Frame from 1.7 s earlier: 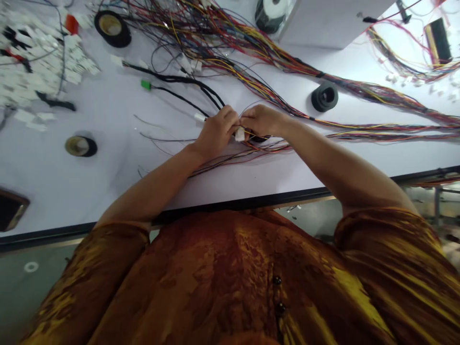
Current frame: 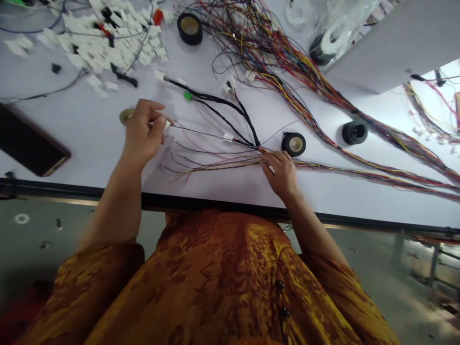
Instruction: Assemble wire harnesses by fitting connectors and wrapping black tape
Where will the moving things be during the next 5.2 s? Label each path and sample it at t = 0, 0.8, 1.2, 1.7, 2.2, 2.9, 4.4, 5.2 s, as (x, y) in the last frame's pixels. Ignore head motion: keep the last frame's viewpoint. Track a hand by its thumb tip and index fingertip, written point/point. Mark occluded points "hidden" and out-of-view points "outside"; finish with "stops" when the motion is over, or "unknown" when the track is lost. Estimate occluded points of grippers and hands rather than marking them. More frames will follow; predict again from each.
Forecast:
white multi-pin connector: (166, 126) (164, 128) (164, 127) (162, 122) (163, 118) (164, 123) (169, 131) (178, 133)
multicolored wire harness with black taped branches: (264, 150) (264, 152) (264, 155) (263, 154) (258, 159) (259, 147) (257, 154) (259, 151)
left hand: (170, 116)/(163, 108) (160, 121)/(164, 122) (158, 118)/(167, 120) (166, 123)/(166, 118) (168, 116)/(165, 111) (156, 119)/(167, 115) (167, 125)/(172, 126) (180, 132)/(180, 129)
right hand: (262, 163)/(258, 161) (243, 166)/(243, 171) (236, 173)/(235, 176) (231, 174)/(231, 176) (186, 183)/(190, 184) (201, 92)/(207, 101) (183, 136)/(187, 143) (184, 138)/(189, 143)

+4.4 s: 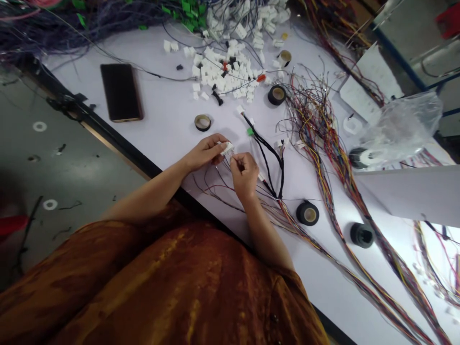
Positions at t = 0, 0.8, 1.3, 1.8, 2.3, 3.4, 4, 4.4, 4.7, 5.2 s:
left hand: (230, 145)/(229, 146) (234, 154)/(232, 151) (227, 146)/(227, 146) (228, 149)/(228, 148) (227, 136)/(229, 142) (234, 146)/(230, 147) (236, 148)/(232, 150) stops
right hand: (233, 158)/(232, 164) (231, 158)/(232, 164) (319, 208)/(312, 211) (275, 158)/(262, 165) (245, 156)/(241, 160) (235, 155)/(235, 163) (236, 159)/(236, 165) stops

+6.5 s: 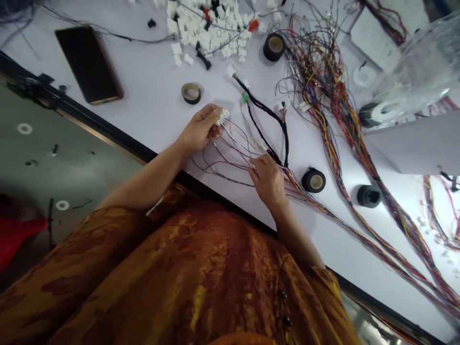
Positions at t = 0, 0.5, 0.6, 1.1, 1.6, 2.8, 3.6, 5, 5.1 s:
white multi-pin connector: (223, 117) (223, 115) (224, 115) (224, 115) (224, 116) (224, 116) (225, 120) (226, 125) (227, 126)
multicolored wire harness with black taped branches: (290, 175) (290, 176) (290, 176) (292, 178) (308, 189) (290, 168) (289, 171) (293, 175) (292, 175)
left hand: (220, 107)/(221, 115) (221, 106)/(221, 114) (222, 106)/(222, 114) (226, 105)/(222, 115) (227, 107)/(224, 114) (227, 106)/(227, 115) (229, 114)/(227, 118) (232, 124)/(230, 120) (233, 127)/(231, 121)
right hand: (248, 167)/(245, 165) (237, 163)/(237, 165) (230, 162)/(226, 163) (240, 131)/(245, 138) (256, 95)/(260, 109) (235, 127)/(234, 133) (233, 128)/(233, 139) (261, 184)/(257, 178) (271, 196)/(269, 187)

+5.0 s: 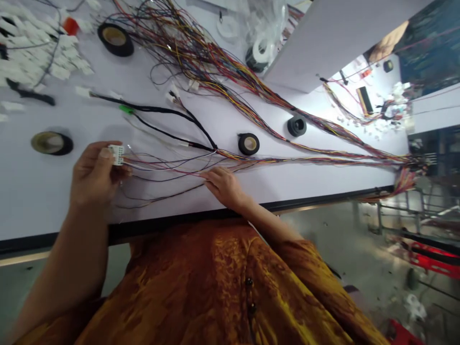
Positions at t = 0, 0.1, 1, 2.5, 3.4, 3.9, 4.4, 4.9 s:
multicolored wire harness with black taped branches: (224, 153) (225, 153) (223, 153) (227, 152) (248, 154) (239, 155) (222, 157) (227, 156)
left hand: (118, 150)/(120, 145) (123, 153)/(122, 146) (126, 153)/(125, 145) (121, 149)/(121, 145) (115, 142)/(121, 146) (108, 143)/(112, 143) stops
right hand: (203, 181)/(198, 177) (221, 183)/(215, 176) (250, 157)/(248, 161) (241, 152)/(245, 157) (326, 130)/(318, 145) (309, 130)/(302, 150) (232, 176)/(231, 181) (202, 197)/(203, 202)

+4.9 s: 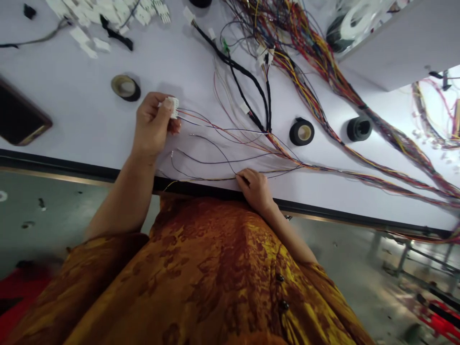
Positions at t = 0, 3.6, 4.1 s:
multicolored wire harness with black taped branches: (275, 142) (274, 141) (298, 135)
right hand: (237, 176)/(235, 182) (383, 181)/(386, 181) (257, 128)/(258, 131)

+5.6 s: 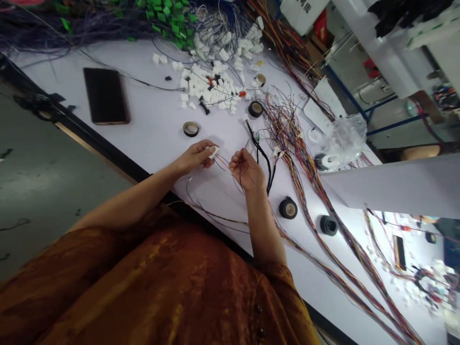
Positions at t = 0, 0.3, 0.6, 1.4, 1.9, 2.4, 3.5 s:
white multi-pin connector: (213, 151) (214, 152) (214, 152) (215, 152) (216, 154) (217, 158) (219, 160)
left hand: (217, 148)/(216, 150) (218, 148)/(218, 150) (217, 147)/(220, 149) (218, 147)/(221, 150) (221, 152)/(220, 153) (222, 157)/(220, 159) (225, 159)/(222, 160)
right hand: (241, 150)/(243, 151) (240, 150)/(242, 151) (231, 153)/(231, 153) (226, 157)/(224, 160) (223, 162)/(222, 166) (223, 166)/(221, 170) (223, 165)/(220, 169)

